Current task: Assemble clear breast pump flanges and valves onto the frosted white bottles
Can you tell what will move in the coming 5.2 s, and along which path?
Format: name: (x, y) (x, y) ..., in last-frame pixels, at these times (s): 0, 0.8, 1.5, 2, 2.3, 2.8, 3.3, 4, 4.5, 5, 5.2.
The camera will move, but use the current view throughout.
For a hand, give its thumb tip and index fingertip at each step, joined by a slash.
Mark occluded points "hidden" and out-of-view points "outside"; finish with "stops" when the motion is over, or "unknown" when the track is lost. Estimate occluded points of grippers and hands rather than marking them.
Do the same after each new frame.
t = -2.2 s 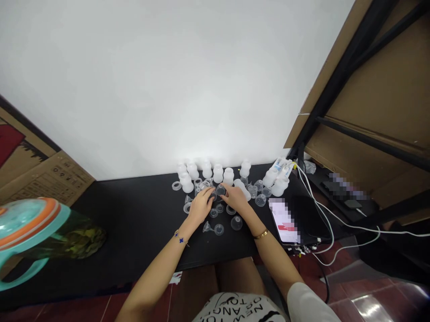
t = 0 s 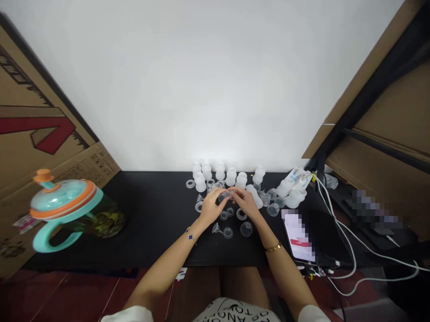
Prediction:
translucent screw collar ring: (224, 196) (222, 191) (220, 189) (218, 188) (216, 188) (218, 187) (218, 188) (218, 186) (219, 186) stops
clear plastic dome cap: (228, 195) (231, 194) (234, 190) (238, 185) (238, 187) (237, 188) (234, 196) stops
left hand: (228, 197)/(228, 192) (223, 194)/(226, 188) (222, 193)/(224, 187) (222, 191)/(221, 186) stops
right hand: (232, 192)/(228, 191) (234, 197)/(231, 188) (234, 191)/(235, 184) (238, 186)/(240, 181) (241, 183)/(240, 186) (238, 186)/(241, 183) (234, 197)/(232, 189) (228, 197)/(228, 200) (219, 217)/(214, 210) (219, 214)/(217, 212) (217, 213)/(216, 210)

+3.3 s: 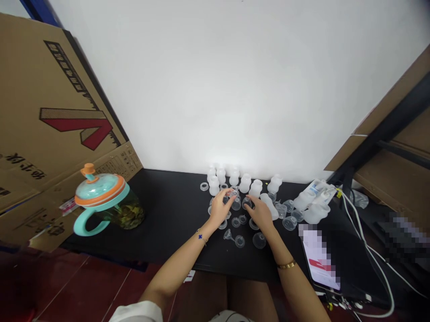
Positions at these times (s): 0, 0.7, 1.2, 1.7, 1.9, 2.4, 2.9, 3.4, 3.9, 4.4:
clear silicone nipple: hidden hidden hidden hidden hidden hidden hidden hidden (234, 205) (252, 192)
right hand: (247, 204)/(245, 196) (242, 204)/(241, 207) (231, 223)/(226, 216) (231, 220)/(229, 217) (229, 219)/(228, 216) (225, 220)/(224, 214) (228, 216)/(225, 213) (227, 219)/(226, 214) (229, 207)/(228, 210) (257, 189)/(256, 190)

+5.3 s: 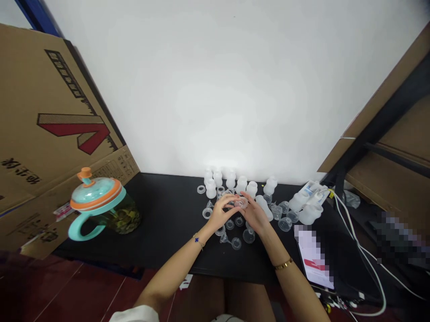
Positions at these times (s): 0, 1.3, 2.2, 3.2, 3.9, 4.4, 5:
translucent screw collar ring: (241, 203) (233, 199) (231, 197) (231, 197) (233, 198) (235, 200) (235, 201)
left hand: (239, 207)/(240, 200) (237, 204)/(234, 191) (234, 201)/(232, 191) (235, 201)/(232, 190) (237, 203)/(234, 193) (238, 205)/(235, 194) (238, 206)/(237, 195)

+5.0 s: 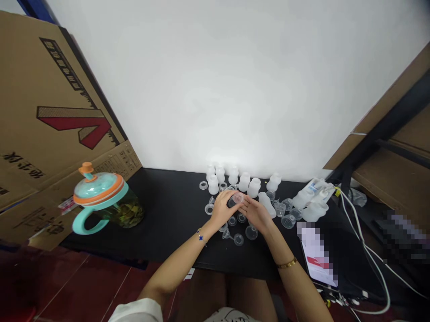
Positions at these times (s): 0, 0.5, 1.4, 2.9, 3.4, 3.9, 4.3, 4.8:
left hand: (241, 202)/(240, 191) (241, 203)/(241, 193) (239, 200)/(242, 197) (235, 193)/(237, 194) (236, 193)/(234, 188) (239, 198)/(239, 192) stops
right hand: (246, 196)/(239, 193) (242, 199)/(239, 194) (243, 199)/(239, 194) (241, 201)/(240, 194) (239, 202)/(240, 197) (242, 199)/(242, 196) (242, 199)/(243, 197) (239, 201)/(241, 196)

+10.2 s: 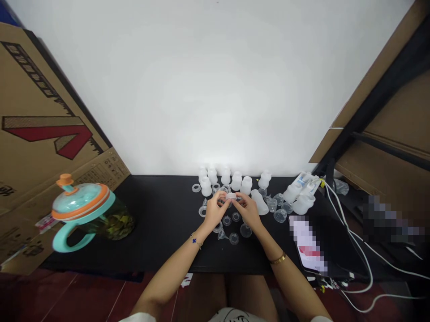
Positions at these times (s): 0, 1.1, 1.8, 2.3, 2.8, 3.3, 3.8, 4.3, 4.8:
left hand: (231, 199)/(228, 196) (230, 199)/(232, 197) (231, 200)/(231, 200) (231, 201)/(231, 202) (231, 201)/(230, 204) stops
right hand: (233, 199)/(233, 195) (233, 199)/(232, 197) (233, 200)/(231, 199) (233, 201)/(232, 202) (233, 201)/(233, 203) (233, 201)/(234, 204) stops

